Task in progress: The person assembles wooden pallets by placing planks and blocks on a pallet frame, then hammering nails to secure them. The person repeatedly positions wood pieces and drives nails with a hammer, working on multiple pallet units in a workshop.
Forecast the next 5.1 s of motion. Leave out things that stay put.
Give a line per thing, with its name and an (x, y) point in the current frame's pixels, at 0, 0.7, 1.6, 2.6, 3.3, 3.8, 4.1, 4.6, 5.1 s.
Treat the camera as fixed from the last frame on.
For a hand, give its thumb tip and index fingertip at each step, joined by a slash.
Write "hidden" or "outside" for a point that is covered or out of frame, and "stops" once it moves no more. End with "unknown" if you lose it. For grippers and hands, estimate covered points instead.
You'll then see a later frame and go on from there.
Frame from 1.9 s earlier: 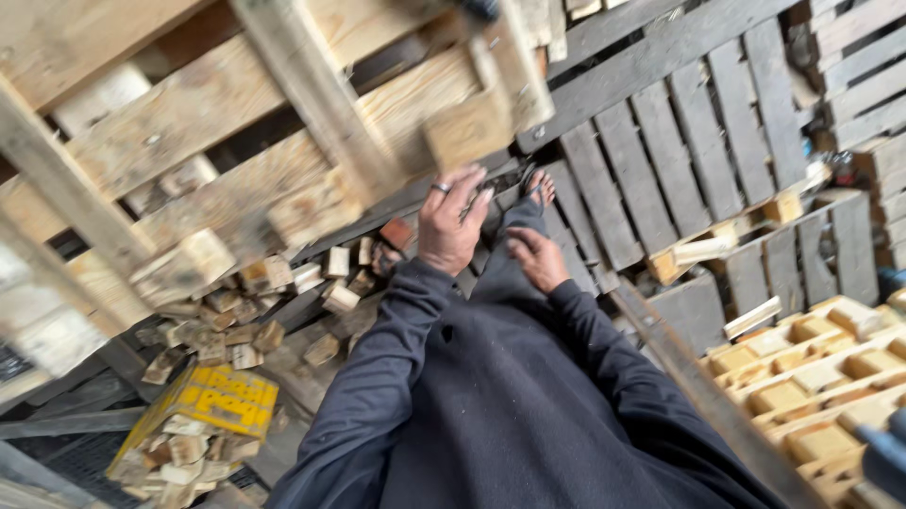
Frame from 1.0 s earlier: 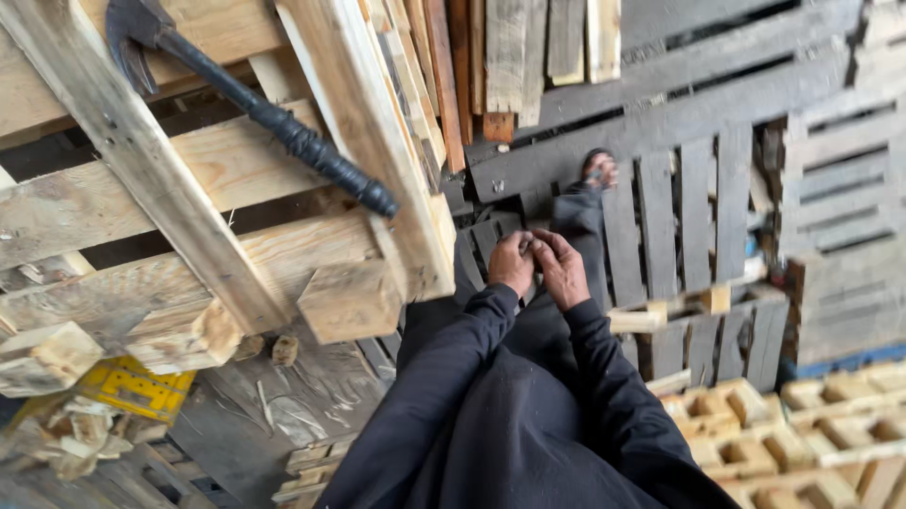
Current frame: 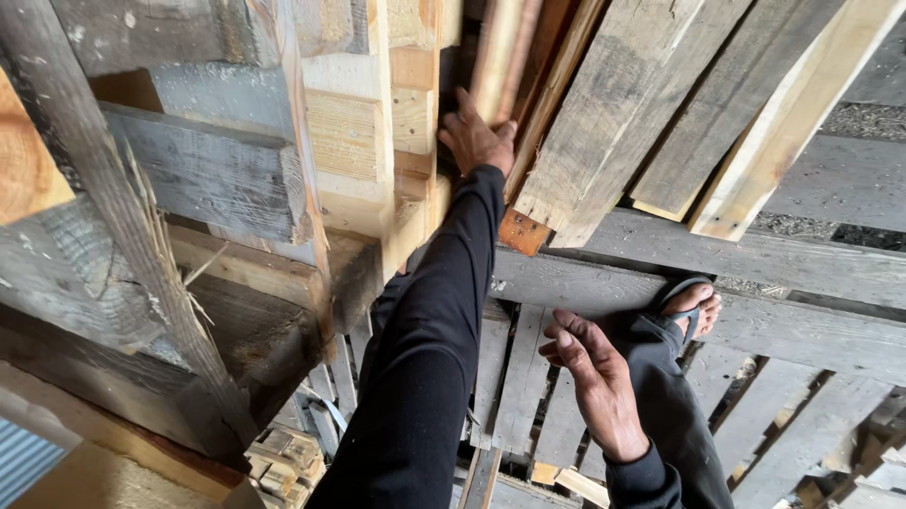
reddish-brown plank with dark stain: (541, 71) (541, 71) (541, 71) (541, 71) (551, 201) (618, 216) (683, 385) (616, 491) outside
reddish-brown plank: (503, 57) (497, 125) (696, 241) (685, 289) (743, 303) (770, 299) outside outside outside
reddish-brown plank: hidden (537, 82) (516, 204) (643, 290) (715, 306) (735, 296) outside outside outside
left hand: (520, 123)/(461, 86) (566, 91)/(569, 92) (499, 324)/(491, 299) (491, 237)/(477, 234) (508, 268)/(536, 258) (655, 272)/(641, 230) outside/(775, 472) outside outside
right hand: (565, 339)/(556, 316) (591, 332)/(581, 307) (669, 332)/(639, 326) (699, 381)/(646, 332) (708, 356)/(657, 320) (799, 290)/(676, 287) (772, 495)/(708, 381) outside outside

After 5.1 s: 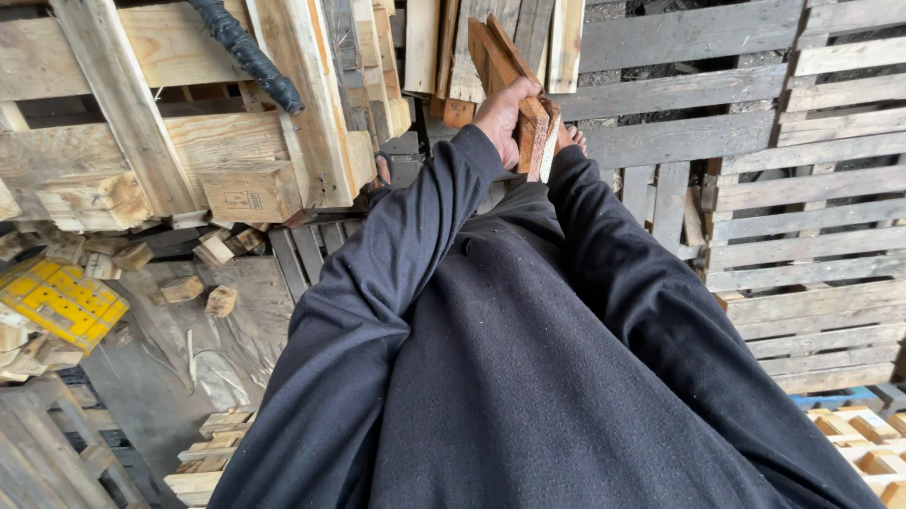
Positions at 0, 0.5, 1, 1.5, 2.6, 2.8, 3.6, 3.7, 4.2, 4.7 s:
reddish-brown plank with dark stain: (498, 78) outside outside (49, 103) (112, 192) (89, 198) (125, 200) (124, 200) (114, 197) (126, 179)
reddish-brown plank: (527, 78) outside outside outside hidden hidden hidden hidden hidden hidden
reddish-brown plank: (512, 73) outside outside outside hidden hidden hidden hidden hidden hidden
left hand: (543, 77)/(550, 91) (346, 123)/(336, 33) outside (173, 274)/(98, 239) (45, 227)/outside (177, 234)/(84, 144) (283, 211)/(270, 154) (282, 211)/(271, 154) (294, 203)/(274, 145) (153, 176)/(114, 124)
right hand: (538, 71)/(514, 73) (441, 14)/(411, 4) outside outside (324, 199)/(355, 171) (328, 222)/(347, 166) (329, 199)/(326, 143) (330, 199)/(327, 142) (339, 198)/(330, 142) (328, 161)/(346, 135)

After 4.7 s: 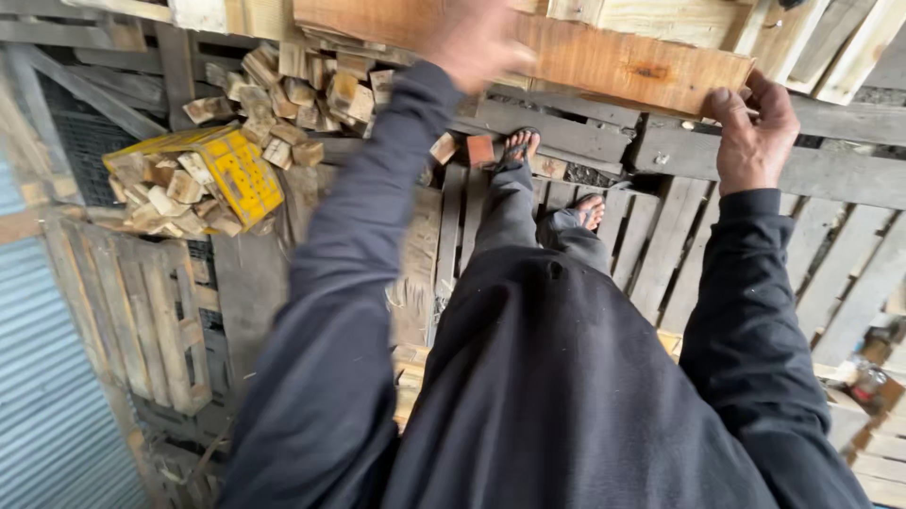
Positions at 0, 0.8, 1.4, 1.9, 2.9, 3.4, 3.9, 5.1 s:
reddish-brown plank with dark stain: (531, 49) (511, 53) (530, 66) (545, 77) (542, 74) (527, 66) (522, 66) (389, 39)
left hand: (538, 58)/outside (443, 104)/(415, 12) (420, 106)/(424, 9) (649, 137)/(674, 53) (636, 136)/(683, 53) (627, 124)/(665, 58) (619, 128)/(664, 52) (477, 152)/(468, 128)
right hand: (720, 92)/(741, 71) (731, 119)/(739, 118) (673, 155)/(732, 88) (661, 137)/(708, 84) (651, 136)/(698, 76) (658, 127)/(695, 84) (651, 126)/(689, 82) (614, 162)/(622, 155)

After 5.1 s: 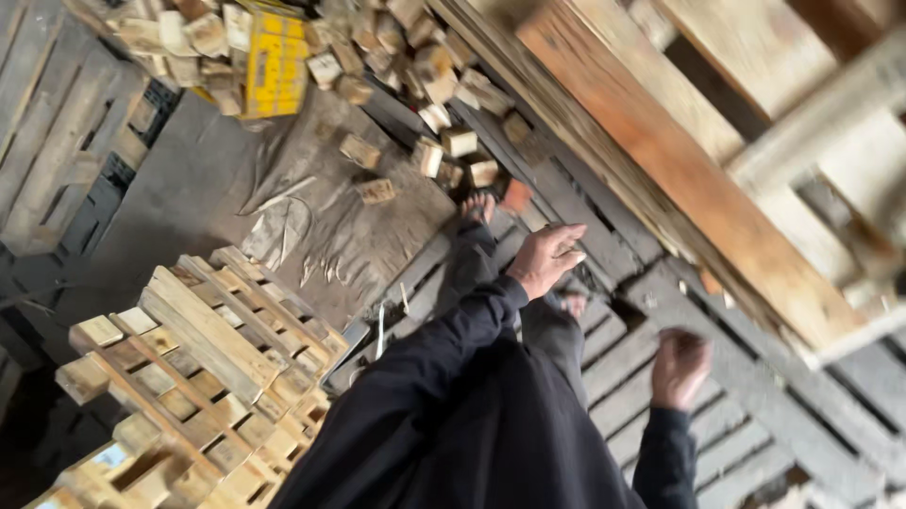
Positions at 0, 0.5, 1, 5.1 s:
left hand: (579, 251)/(582, 224) outside outside outside
right hand: (669, 326)/(679, 325) outside outside unknown

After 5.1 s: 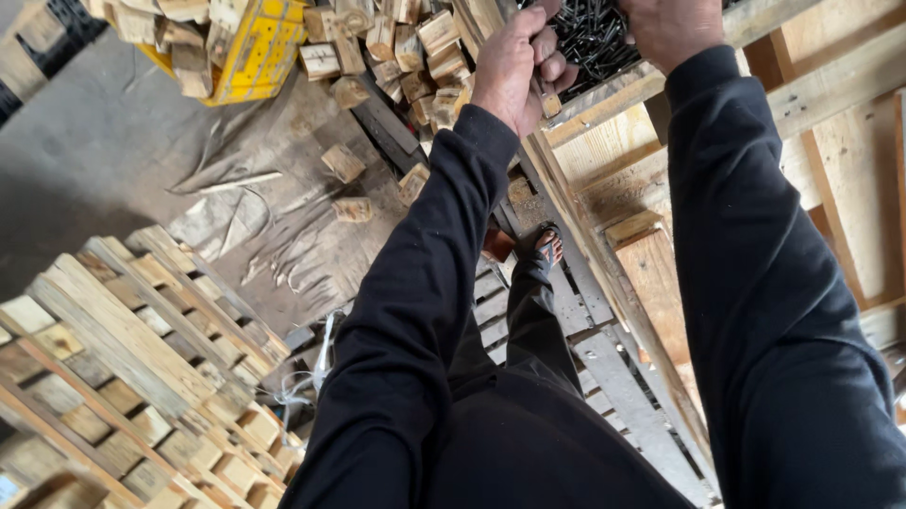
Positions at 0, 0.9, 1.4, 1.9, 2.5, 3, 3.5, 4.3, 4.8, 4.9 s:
claw hammer with black handle: hidden (846, 504) (804, 392) (718, 463) outside (635, 490) outside outside outside outside
handful of nails: (545, 64) (714, 419) (711, 435) (700, 427) (716, 453) (708, 475) (706, 474) (720, 476) (727, 462) (728, 463)
left hand: (536, 8)/(560, 7) (738, 439)/(729, 436) (725, 444)/(718, 435) (715, 438)/(708, 427) (721, 473)/(720, 466) (707, 486)/(713, 481) (706, 485)/(715, 484) (725, 485)/(743, 485) (736, 466)/(744, 464) (745, 465)/(757, 464)

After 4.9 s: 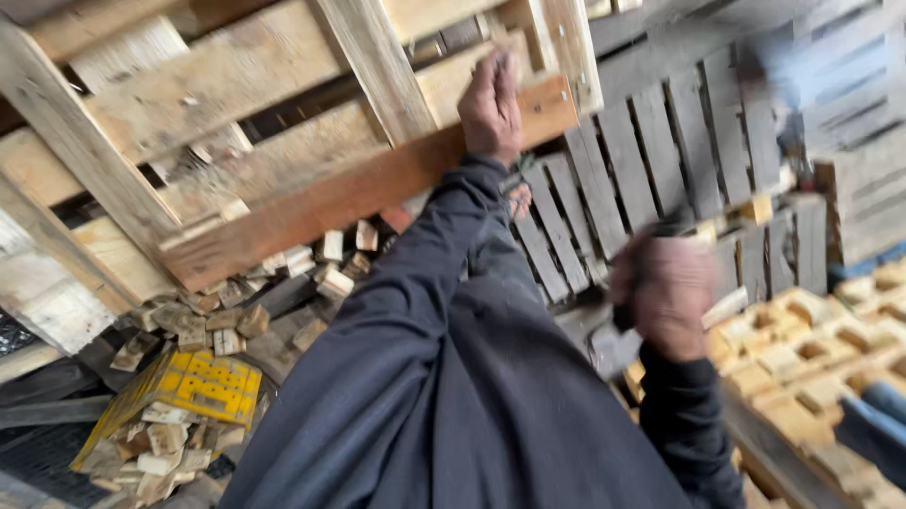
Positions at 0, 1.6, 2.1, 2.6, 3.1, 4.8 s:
claw hammer with black handle: (715, 163) (621, 155) (601, 178) (834, 374) (844, 357) (498, 169)
handful of nails: (501, 82) (475, 66) (513, 118) (456, 90) (462, 81) hidden
left hand: (504, 60)/(507, 39) (498, 52)/(496, 60) (527, 121)/(524, 111) (473, 76)/(473, 58) (472, 73)/(472, 65) (276, 234)/(239, 241)
right hand: (675, 252)/(646, 268) (597, 230)/(587, 244) (583, 245)/(575, 252) (697, 291)/(657, 276) (728, 287)/(673, 250) (505, 246)/(517, 245)

